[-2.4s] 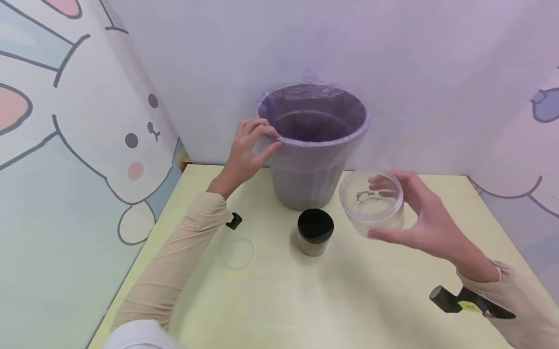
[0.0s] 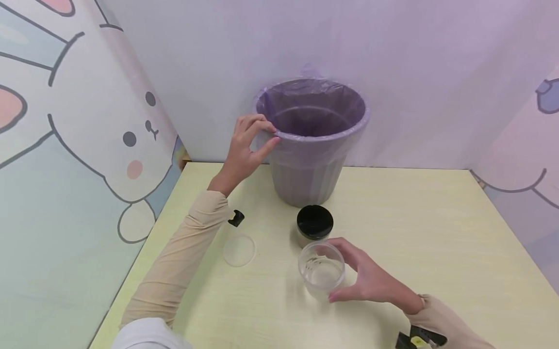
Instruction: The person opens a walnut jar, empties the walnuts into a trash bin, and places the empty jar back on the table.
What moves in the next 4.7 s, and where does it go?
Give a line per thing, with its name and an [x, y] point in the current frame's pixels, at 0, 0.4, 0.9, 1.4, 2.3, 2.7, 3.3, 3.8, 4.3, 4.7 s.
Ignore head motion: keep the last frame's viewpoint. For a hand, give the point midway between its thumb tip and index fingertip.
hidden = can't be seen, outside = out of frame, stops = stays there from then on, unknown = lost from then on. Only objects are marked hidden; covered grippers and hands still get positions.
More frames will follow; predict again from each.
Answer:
empty clear plastic jar: [322, 269] [317, 274] [309, 282] [309, 288] stops
left hand: [276, 134] [274, 135] [276, 134] [274, 133] [270, 144] [264, 158] [274, 180] [281, 191] [287, 200] [292, 206]
right hand: [327, 275] [321, 279] [313, 287] [311, 295] [331, 276] [340, 258] [337, 242] [327, 235] [317, 234] [314, 232]

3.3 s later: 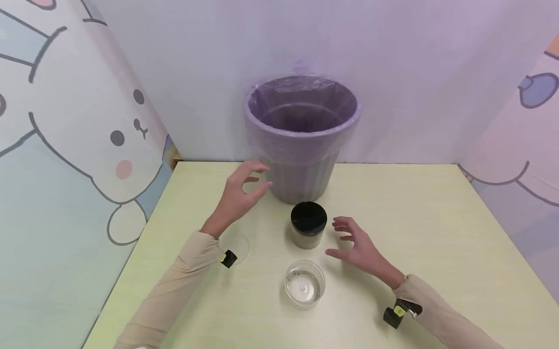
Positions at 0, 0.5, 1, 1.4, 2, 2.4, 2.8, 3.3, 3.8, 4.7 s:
black round jar lid: [308, 217] [308, 217] [308, 216] [306, 216] [306, 217] [302, 221] [300, 225] stops
left hand: [268, 177] [275, 189] [281, 197] [286, 203] [295, 214] [300, 221] [307, 228] [309, 230] [306, 218] [303, 232]
right hand: [332, 238] [322, 231] [311, 231] stops

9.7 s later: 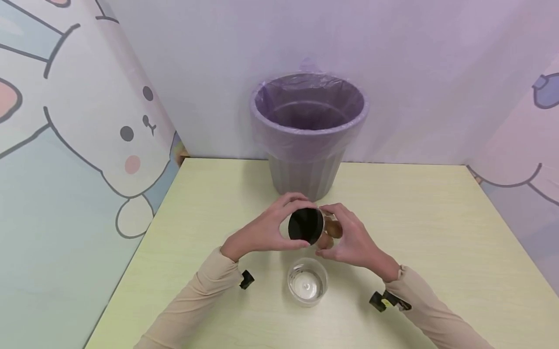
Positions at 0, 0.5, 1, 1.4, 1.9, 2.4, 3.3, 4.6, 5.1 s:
black round jar lid: [306, 226] [304, 225] [305, 226] [305, 225] [305, 226] [305, 227] [305, 227] [291, 218] [284, 218]
left hand: [313, 229] [309, 237] [312, 232] [314, 229] [308, 238] [313, 232] [311, 236] [301, 220] [293, 219]
right hand: [319, 234] [318, 234] [318, 234] [319, 234] [318, 234] [319, 235] [319, 236] [326, 234] [330, 230]

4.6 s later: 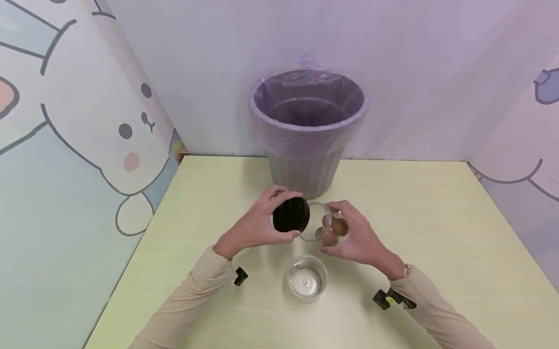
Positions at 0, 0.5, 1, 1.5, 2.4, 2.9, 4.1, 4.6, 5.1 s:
clear jar with walnuts: [324, 225] [328, 221] [331, 217] [334, 215] [338, 211] [340, 207] [345, 202] [350, 199] [354, 193]
black round jar lid: [291, 215] [283, 215] [278, 215] [277, 219] [277, 222] [277, 222] [276, 227] [275, 229] [272, 230]
left hand: [301, 217] [292, 216] [287, 216] [286, 221] [283, 222] [283, 223] [283, 230] [282, 228] [275, 205]
right hand: [325, 231] [330, 227] [333, 223] [336, 221] [340, 217] [342, 213] [348, 209] [353, 205] [358, 199]

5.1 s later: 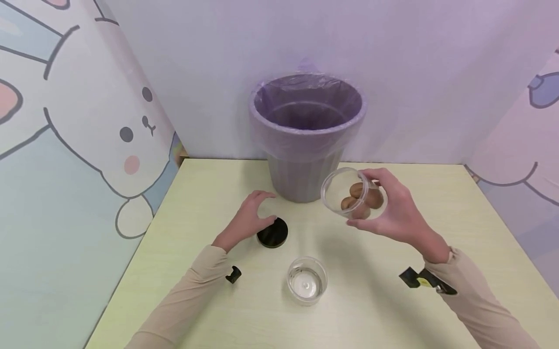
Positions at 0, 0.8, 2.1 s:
clear jar with walnuts: [353, 195] [366, 176] [375, 158]
left hand: [275, 208] [261, 175] [254, 149]
right hand: [357, 201] [372, 184] [380, 163]

